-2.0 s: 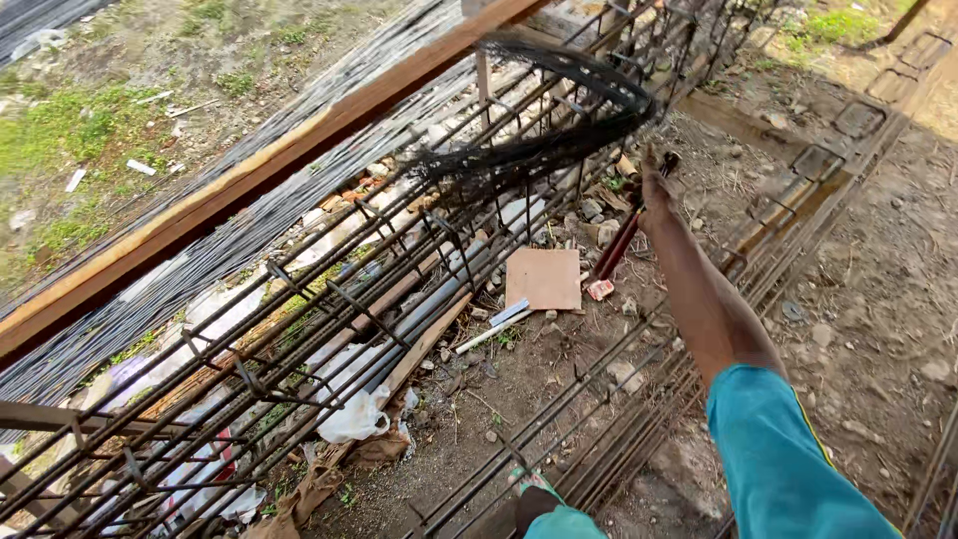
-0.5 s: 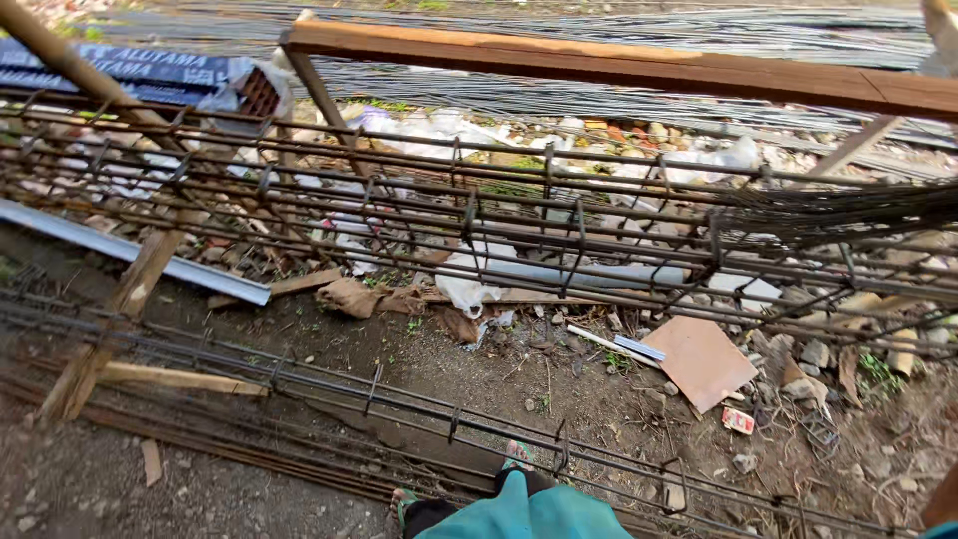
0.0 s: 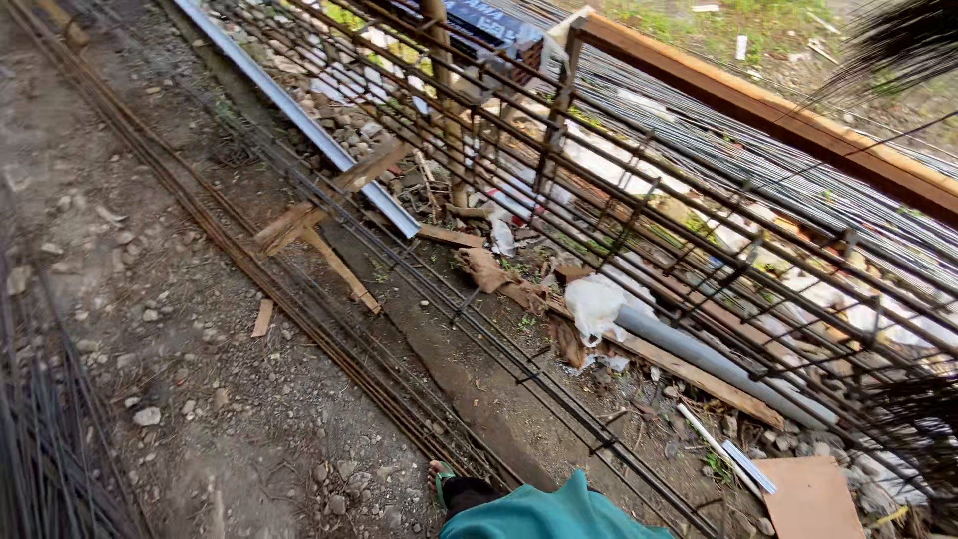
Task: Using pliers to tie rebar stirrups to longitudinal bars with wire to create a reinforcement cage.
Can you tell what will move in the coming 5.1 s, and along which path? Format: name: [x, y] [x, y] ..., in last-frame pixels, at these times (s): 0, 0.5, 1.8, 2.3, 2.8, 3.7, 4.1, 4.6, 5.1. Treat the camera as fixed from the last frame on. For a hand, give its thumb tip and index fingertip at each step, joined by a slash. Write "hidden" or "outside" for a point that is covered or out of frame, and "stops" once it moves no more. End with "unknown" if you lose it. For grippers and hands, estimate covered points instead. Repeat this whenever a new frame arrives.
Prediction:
bundle of black tie wire: [912, 372] [444, 94] hidden outside outside outside outside outside outside

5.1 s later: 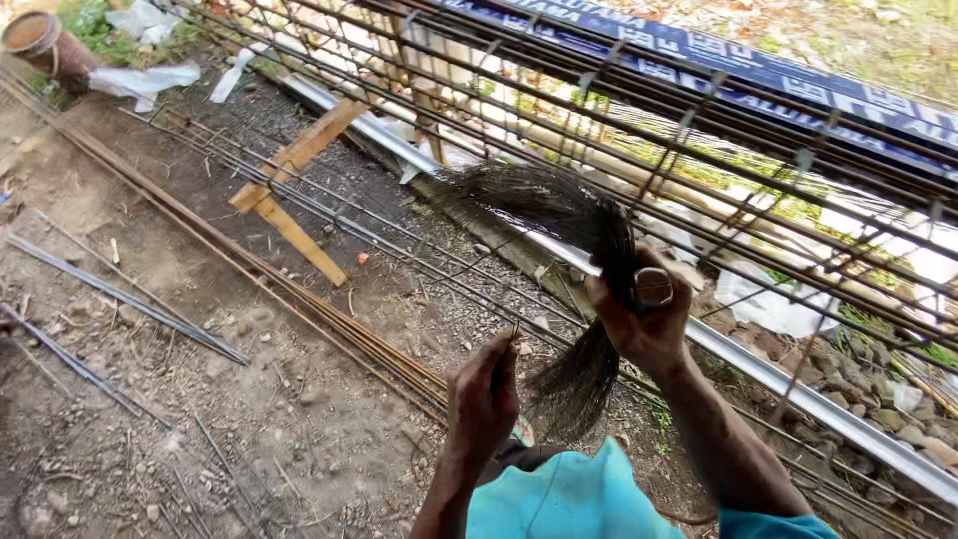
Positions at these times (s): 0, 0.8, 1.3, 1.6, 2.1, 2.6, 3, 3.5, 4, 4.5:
bundle of black tie wire: [611, 247] [340, 103] outside outside [336, 28] [328, 35] [346, 14] [341, 43] [277, 13] [266, 15]
red-handled pliers: [651, 289] [315, 92] outside outside [274, 29] [261, 20] [272, 0] [277, 46] [201, 0] [209, 40]
single strand of tie wire: [516, 329] [261, 179] [159, 74] hidden hidden hidden hidden hidden hidden hidden
left hand: [512, 360]/[518, 341] [256, 196]/[265, 191] [142, 94]/[149, 77] [147, 71]/[164, 56] [212, 23]/[233, 58] outside outside outside outside outside/[199, 2]
right hand: [595, 281]/[628, 302] [277, 107]/[294, 123] outside outside outside/[310, 9] outside/[301, 14] outside [300, 1]/[320, 31] outside outside/[245, 28]

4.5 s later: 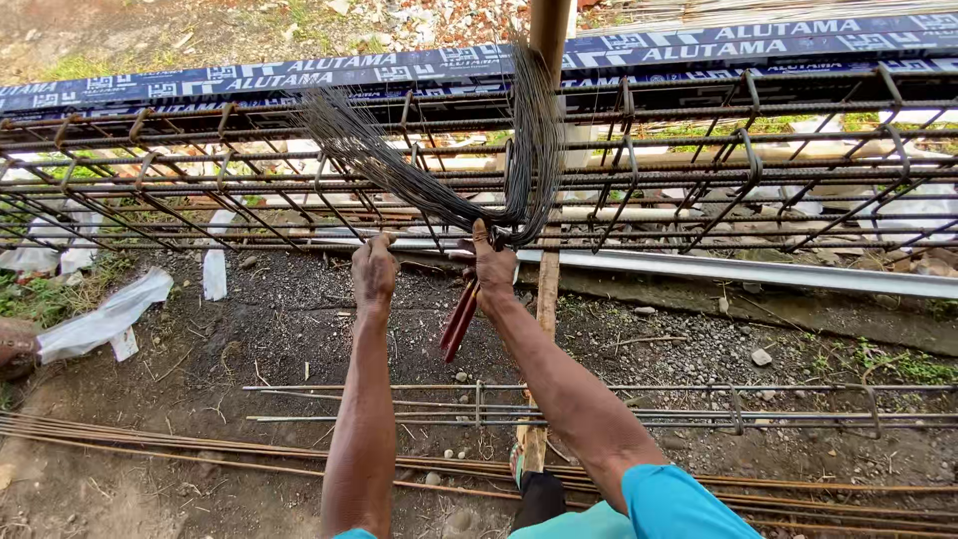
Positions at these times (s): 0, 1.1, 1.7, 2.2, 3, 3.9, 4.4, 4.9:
red-handled pliers: [470, 299] [595, 537] outside [485, 500] [478, 476] [472, 497] stops
narrow rebar cage with stirrups: [666, 407] [666, 407] [666, 407] [666, 407] [666, 407] [666, 407] [666, 407] [531, 408]
left hand: [389, 246]/[402, 250] [448, 447]/[460, 441] [462, 470]/[495, 475] [307, 412]/[322, 430] [276, 413]/[296, 429] [303, 395]/[306, 397] [282, 392]/[296, 393] [360, 432]/[366, 414]
right hand: [472, 224]/[486, 254] outside outside [469, 506]/[471, 508] [462, 486]/[466, 491] [457, 505]/[461, 508] [451, 509]/[452, 506] [457, 497]/[458, 492]

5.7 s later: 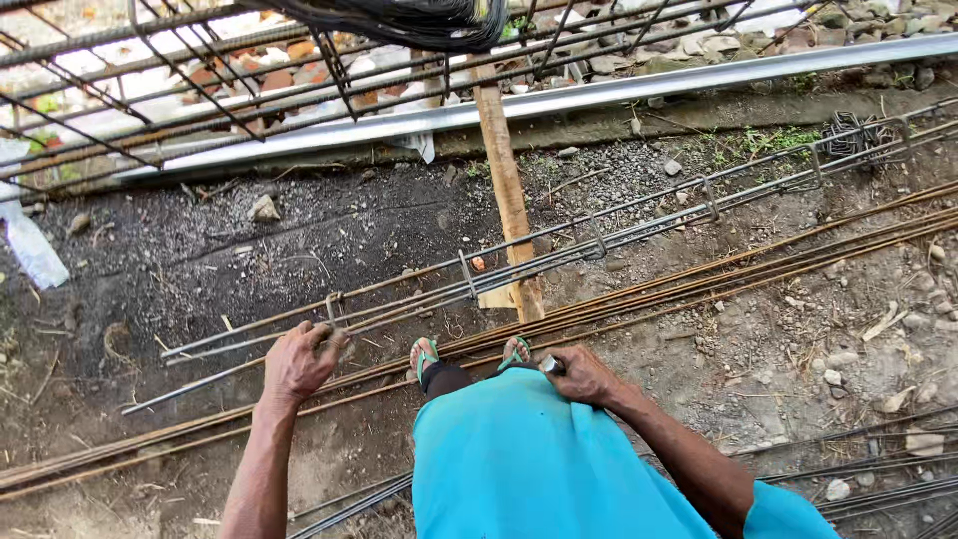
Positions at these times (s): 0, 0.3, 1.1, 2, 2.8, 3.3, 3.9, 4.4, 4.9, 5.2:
red-handled pliers: [551, 365] [551, 354] [559, 365] [539, 369] [471, 371] [436, 373] [399, 351] [372, 362] stops
narrow rebar cage with stirrups: [539, 252] [539, 261] [542, 256] [536, 253] [478, 269] [473, 274] [481, 277] [474, 276] [454, 266] [457, 265]
left hand: [343, 339]/[332, 349] [359, 363]/[333, 365] [320, 315]/[312, 320] [320, 326]/[314, 323] [316, 321]/[322, 309] [330, 362]/[335, 336] [347, 356]/[344, 353] [344, 350]/[345, 349] [326, 338]/[332, 341] [323, 332]/[330, 343]
right hand: [550, 384]/[539, 383] [542, 367]/[535, 367] [546, 374]/[544, 380] [524, 373]/[530, 380] [457, 381]/[455, 374] [423, 386]/[424, 379] [392, 365]/[391, 361] [350, 365]/[352, 360] [354, 361]/[353, 357] [342, 356]/[348, 356]

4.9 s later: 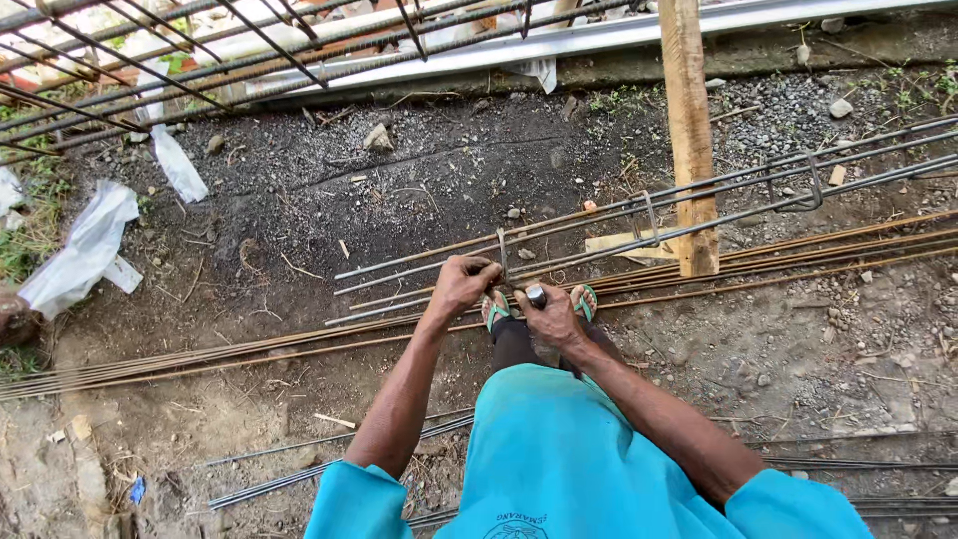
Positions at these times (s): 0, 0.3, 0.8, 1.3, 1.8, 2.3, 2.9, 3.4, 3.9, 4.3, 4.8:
red-handled pliers: [536, 298] [540, 297] [528, 295] [530, 296] [530, 293] [531, 303] [529, 320] [580, 324] [534, 339] [543, 346] [557, 341]
left hand: [499, 275]/[502, 278] [500, 269]/[504, 280] [515, 292]/[516, 295] [514, 278]/[503, 275] [518, 281]/[510, 295] [518, 284]/[507, 295] [518, 285]/[508, 296] [514, 320]/[501, 295] [496, 315]/[502, 308] [522, 325]/[516, 317] [553, 295]/[551, 306]
right hand: [520, 300]/[517, 296] [509, 295]/[512, 294] [509, 293]/[510, 300] [514, 298]/[513, 301] [512, 292]/[517, 305] [519, 309]/[522, 306] [517, 311]/[515, 316] [551, 313]/[557, 316] [519, 376]/[510, 352] [530, 363]/[521, 339] [564, 385]/[561, 380]

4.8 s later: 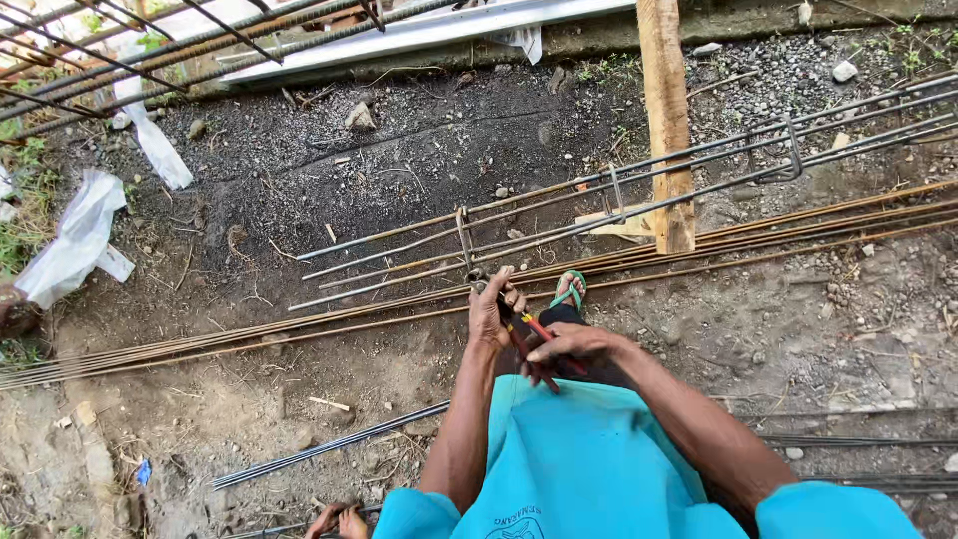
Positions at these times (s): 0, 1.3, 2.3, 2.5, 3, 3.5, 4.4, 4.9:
red-handled pliers: [519, 326] [527, 363] [568, 269] [602, 270] [585, 289] [496, 278] [492, 259] [491, 249]
single strand of tie wire: [477, 279] hidden hidden hidden hidden [461, 218] [459, 219] [452, 216]
left hand: [513, 279]/[513, 290] [494, 314]/[515, 294] [472, 260]/[494, 245] [427, 253]/[428, 251] [425, 242]/[432, 239] [455, 234]/[456, 237] [451, 220]/[453, 235] [436, 211]/[445, 233]
right hand: [526, 372]/[525, 366] [541, 388]/[516, 394] [531, 274]/[529, 273] [560, 283]/[555, 283] [554, 306]/[549, 295] [483, 258]/[487, 253] [468, 252]/[467, 251] [470, 245]/[466, 247]

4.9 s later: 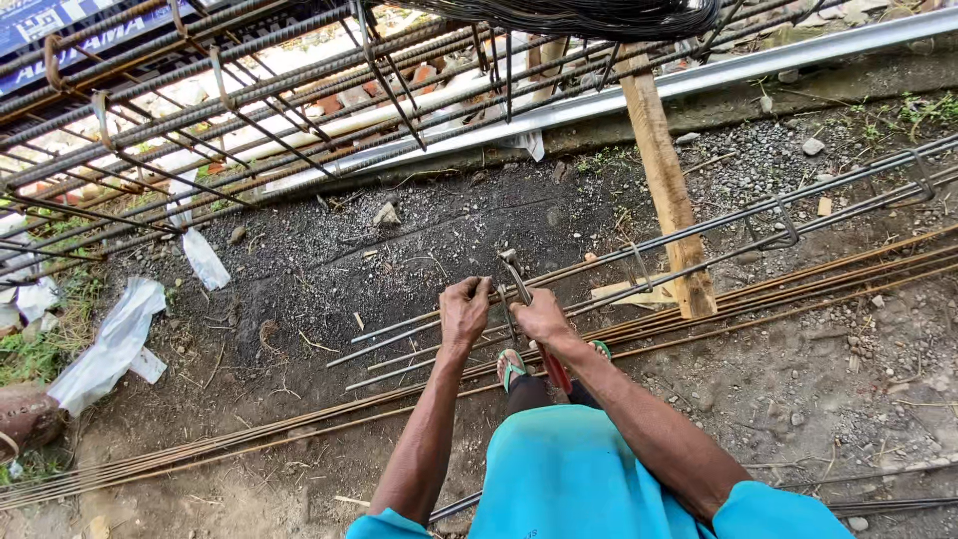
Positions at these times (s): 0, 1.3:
left hand: [484, 287]/[492, 306] [521, 293]/[516, 285]

